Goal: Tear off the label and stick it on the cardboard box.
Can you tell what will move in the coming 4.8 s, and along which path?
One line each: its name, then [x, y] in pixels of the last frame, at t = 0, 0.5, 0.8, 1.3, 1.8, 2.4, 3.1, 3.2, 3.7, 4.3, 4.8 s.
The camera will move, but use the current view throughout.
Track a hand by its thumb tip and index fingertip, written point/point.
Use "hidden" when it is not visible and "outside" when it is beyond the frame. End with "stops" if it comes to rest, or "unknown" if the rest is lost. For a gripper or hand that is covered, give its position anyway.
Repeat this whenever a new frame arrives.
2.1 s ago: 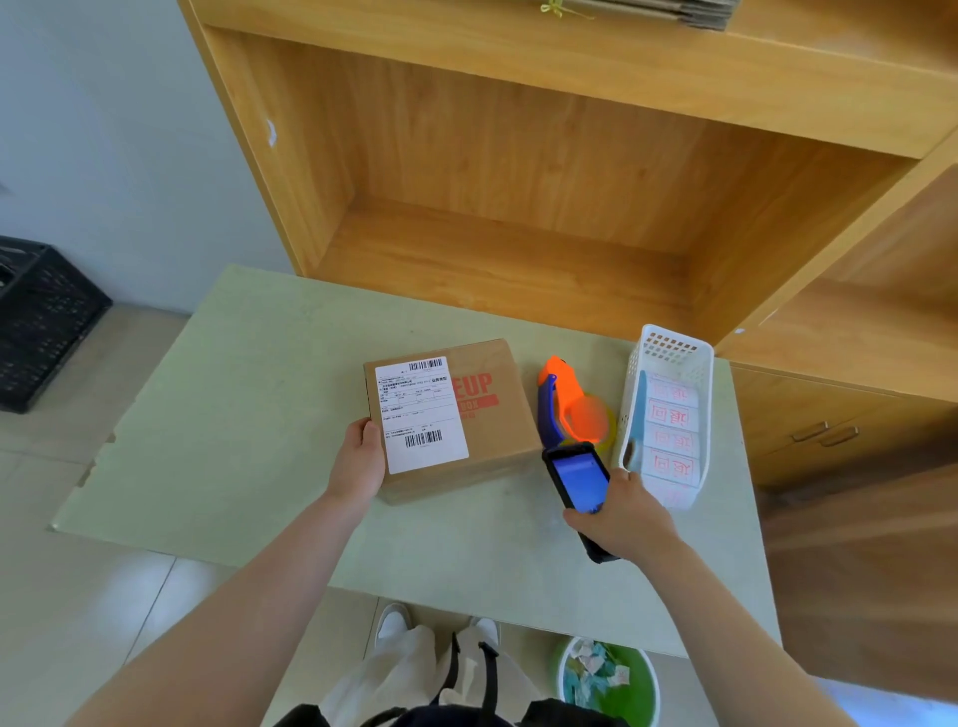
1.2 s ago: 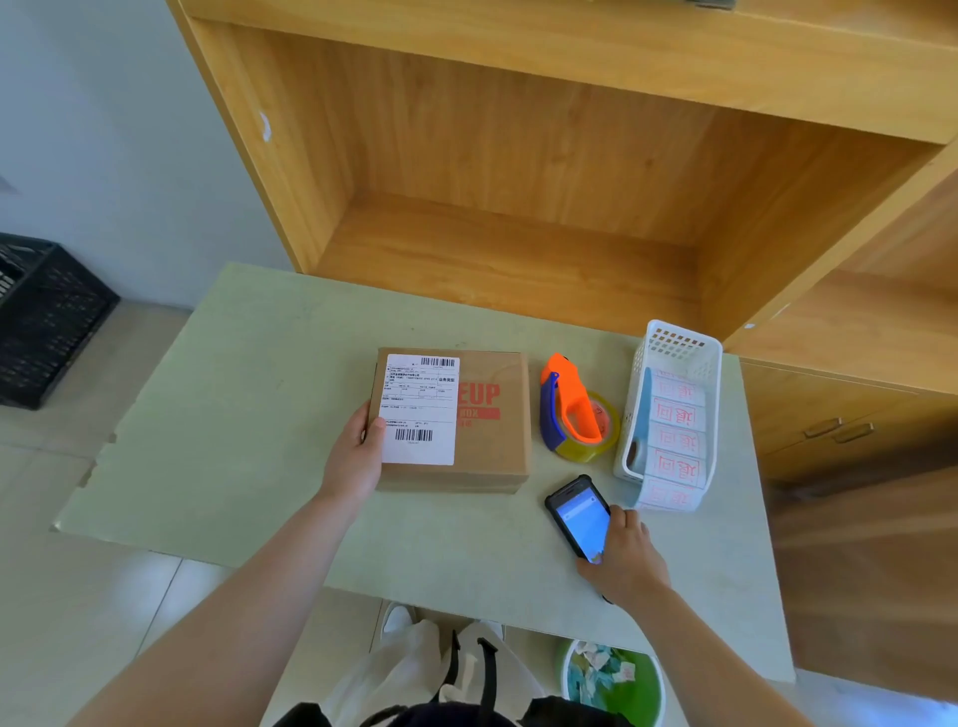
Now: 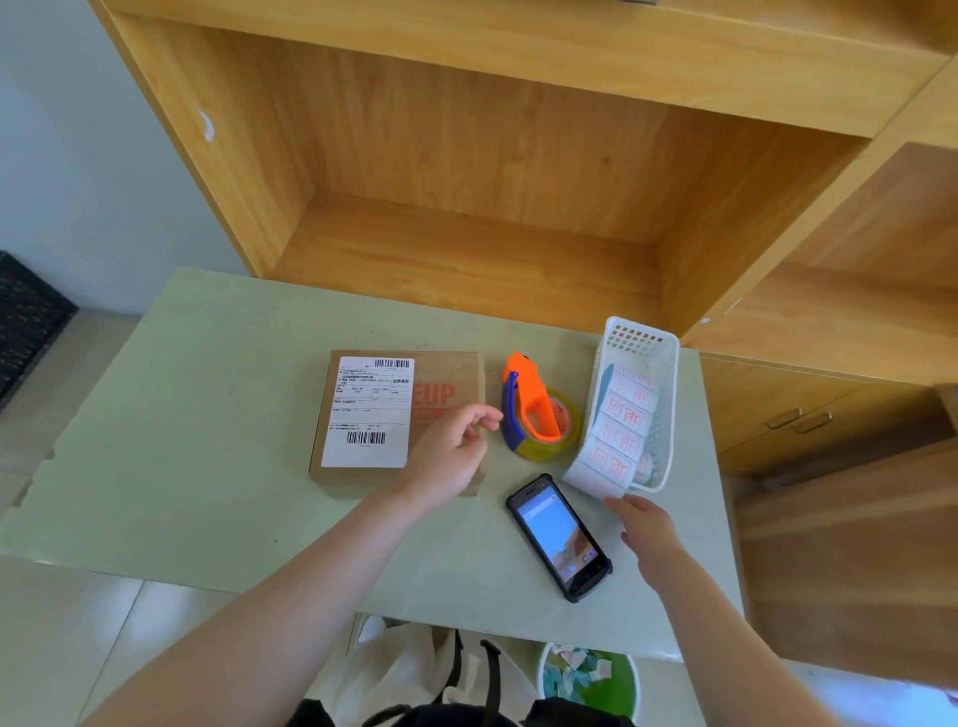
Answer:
white sticker with red characters: [594, 480] [587, 491] [589, 482] [591, 486] [587, 480] [599, 482] [661, 467] [671, 463] [567, 445] [514, 426] [471, 398]
white sticker with red characters: [606, 459] [596, 466] [599, 457] [600, 461] [588, 446] [599, 443] [588, 463] [586, 473] hidden hidden [610, 463]
left hand: [472, 438]/[500, 418] [544, 484]/[548, 475] [554, 488]/[554, 494] [549, 476]/[552, 482] [559, 469]/[562, 477] [559, 482]/[563, 487] [537, 486]/[540, 494] [537, 494]/[542, 505] [521, 458]/[536, 427] [492, 423]/[490, 422] [444, 395]/[447, 401]
right hand: [605, 501]/[610, 500] [614, 475]/[611, 460] [617, 467]/[615, 453] [623, 469]/[624, 467] [567, 487]/[579, 484] [583, 484]/[577, 488] [698, 480]/[687, 481] [693, 480]/[683, 481] [591, 465]/[590, 468] [547, 445]/[546, 447] [513, 412]/[512, 426]

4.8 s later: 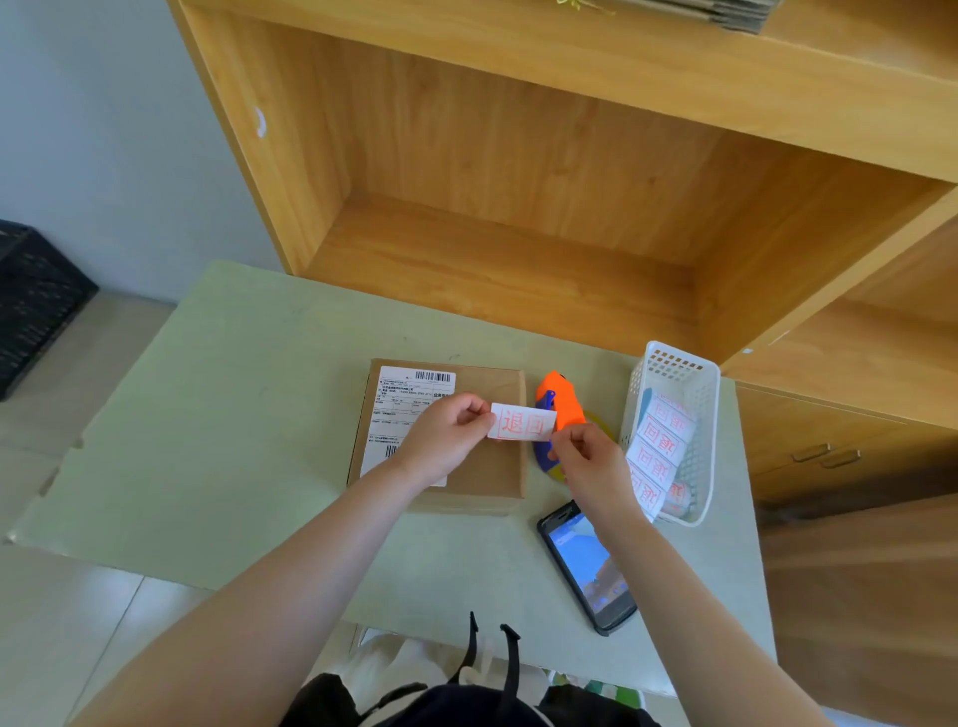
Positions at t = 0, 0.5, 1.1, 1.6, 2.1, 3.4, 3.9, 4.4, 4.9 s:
white sticker with red characters: [522, 423] [496, 387] [492, 387] [492, 388] [492, 388] [499, 383] [495, 457] [482, 494] [482, 495]
white sticker with red characters: [644, 495] [644, 495] [644, 495] [644, 495] [644, 495] [644, 495] [644, 495] [644, 495] [625, 507]
left hand: [490, 415]/[493, 422] [465, 376]/[468, 383] [464, 373]/[461, 376] [469, 374]/[459, 370] [466, 379]/[470, 375] [368, 401]/[363, 370] [354, 405]/[353, 418] [349, 440]/[339, 423] [421, 444]/[438, 422]
right hand: [559, 438]/[557, 452] [522, 394]/[525, 410] [517, 389]/[518, 404] [517, 388]/[522, 406] [527, 387]/[518, 381] [536, 430]/[524, 419] [540, 429]/[524, 444] [551, 469]/[536, 485] [647, 511]/[640, 527]

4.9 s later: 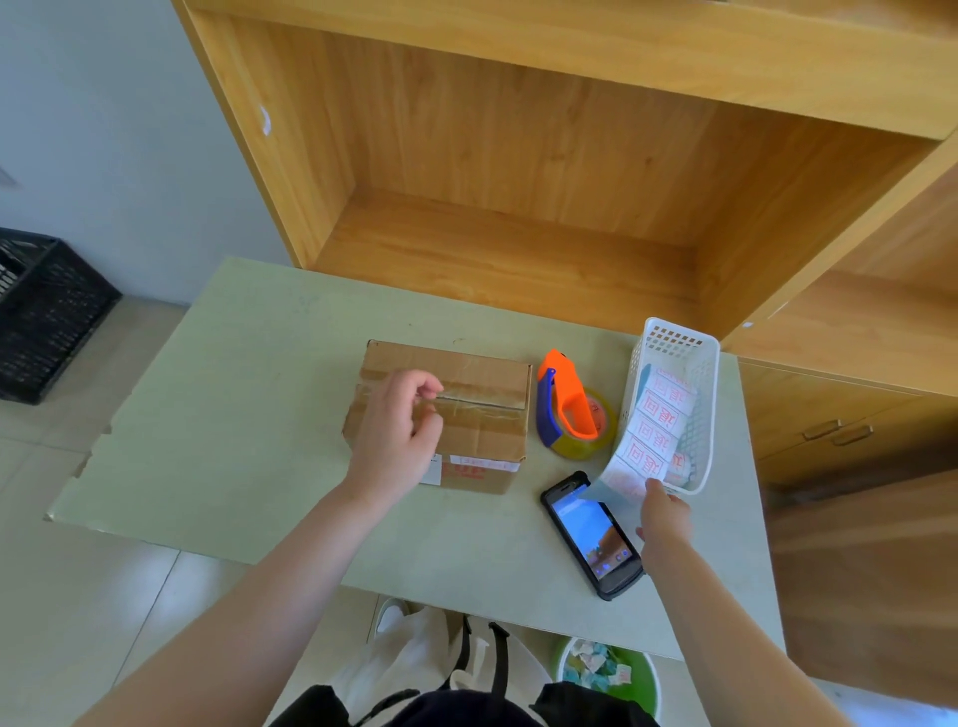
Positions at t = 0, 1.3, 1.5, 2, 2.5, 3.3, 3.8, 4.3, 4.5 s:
strip of labels on blue backing paper: [648, 438] [627, 440] [636, 435] [630, 433] [625, 437] [626, 453] [643, 440] [646, 428] [646, 428]
white sticker with red characters: [627, 480] [609, 469] [616, 470] [608, 464] [599, 461] [662, 481] [663, 466] [607, 442] [591, 437]
left hand: [422, 412]/[437, 390] [581, 476]/[584, 484] [582, 470]/[589, 477] [580, 472]/[595, 484] [579, 479]/[588, 486] [569, 489]/[570, 488] [569, 489]/[571, 463] [577, 466]/[579, 444] [555, 444]/[554, 440]
right hand: [646, 479]/[641, 496] [626, 484]/[632, 480] [607, 485]/[608, 480] [596, 485]/[599, 490] [596, 483]/[587, 488] [695, 482]/[686, 485] [694, 472]/[680, 470] [624, 462]/[621, 466] [605, 460]/[599, 461]

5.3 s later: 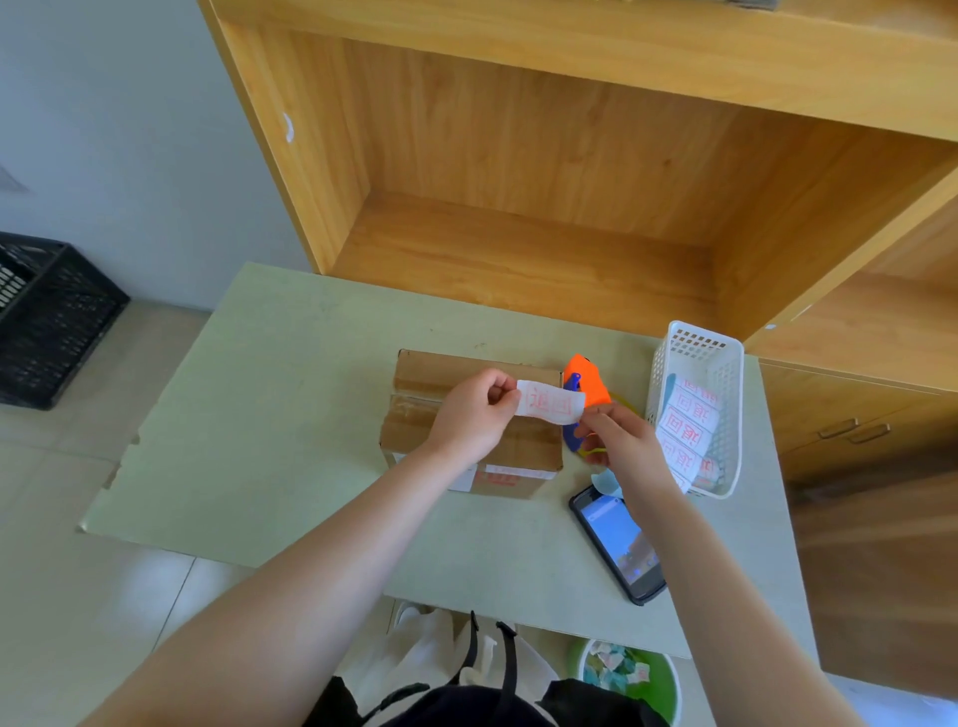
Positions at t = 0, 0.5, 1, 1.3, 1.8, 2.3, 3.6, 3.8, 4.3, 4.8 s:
white sticker with red characters: [519, 472] [519, 472] [519, 472] [519, 472] [519, 472] [519, 472] [516, 467] [530, 427] [523, 395] [521, 393]
white sticker with red characters: [549, 403] [531, 383] [532, 384] [533, 383] [531, 384] [529, 384] [528, 380] [530, 355] hidden hidden
left hand: [514, 389]/[515, 392] [495, 370]/[495, 368] [500, 369]/[496, 365] [499, 367]/[494, 364] [503, 367]/[495, 364] [499, 376]/[503, 369] [372, 411]/[397, 406] [373, 398]/[398, 397] [377, 406]/[404, 403] [387, 420]/[416, 420]
right hand: [586, 415]/[580, 426] [565, 391]/[566, 417] [564, 390]/[566, 410] [565, 390]/[568, 412] [562, 391]/[567, 412] [560, 391]/[554, 385] [531, 479]/[529, 445] [552, 451]/[545, 436] [544, 457]/[536, 449] [560, 450]/[543, 443]

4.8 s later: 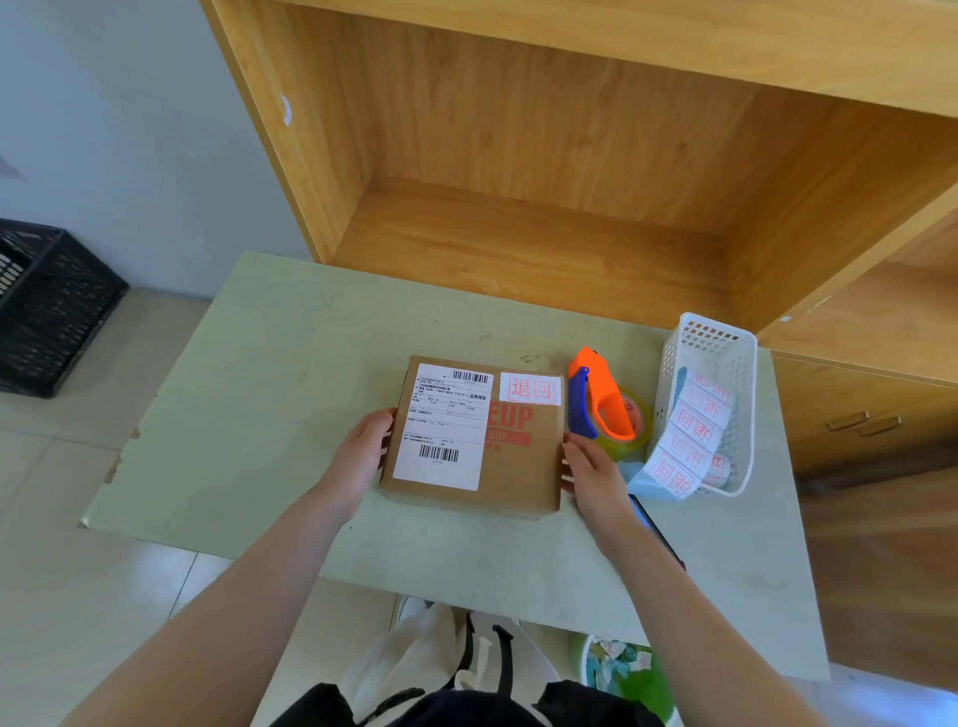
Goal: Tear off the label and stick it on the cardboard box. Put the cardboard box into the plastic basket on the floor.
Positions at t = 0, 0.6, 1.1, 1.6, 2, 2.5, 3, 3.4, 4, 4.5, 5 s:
cardboard box: [476, 435] [479, 430] [417, 422] [177, 422] outside outside outside outside outside outside outside
white sticker with red characters: [530, 390] [530, 383] [466, 357] [215, 344] outside outside outside outside outside outside [7, 319]
left hand: [391, 417]/[421, 417] [403, 402]/[435, 410] [324, 407]/[355, 409] [59, 429]/[108, 419] outside outside outside outside outside outside outside
right hand: [568, 447]/[552, 440] [570, 415]/[535, 425] [512, 389]/[478, 406] [294, 364]/[263, 387] [63, 369]/[29, 394] outside outside outside outside outside [12, 332]/[23, 333]

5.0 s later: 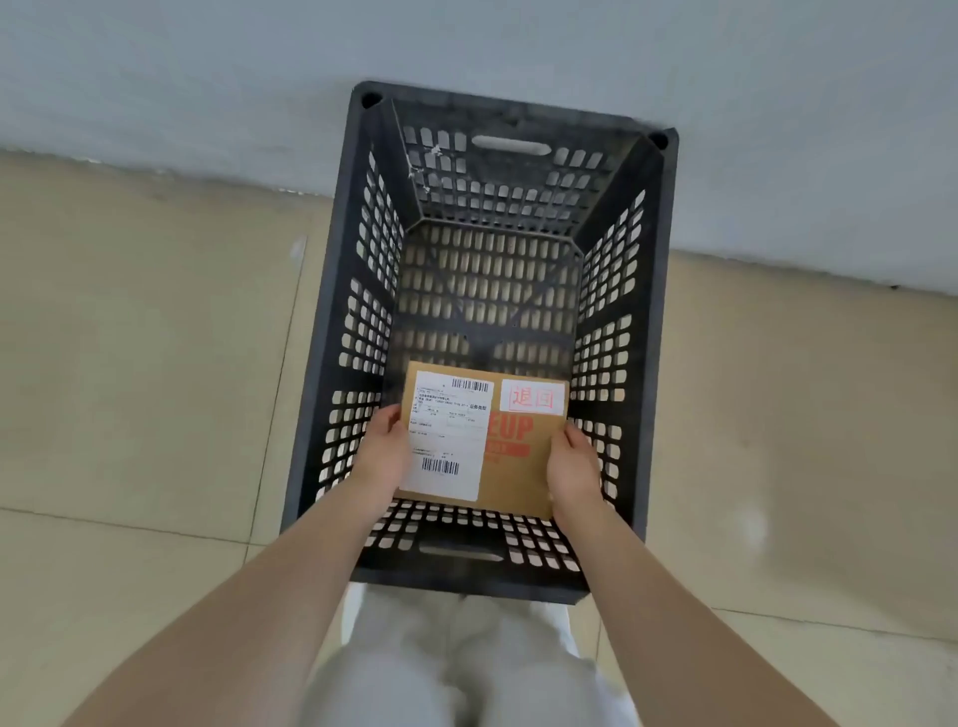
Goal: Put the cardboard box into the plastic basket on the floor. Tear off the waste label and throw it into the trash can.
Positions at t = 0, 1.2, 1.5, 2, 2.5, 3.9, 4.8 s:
cardboard box: [482, 439] [491, 462] [491, 462] [491, 462] [491, 462] hidden hidden

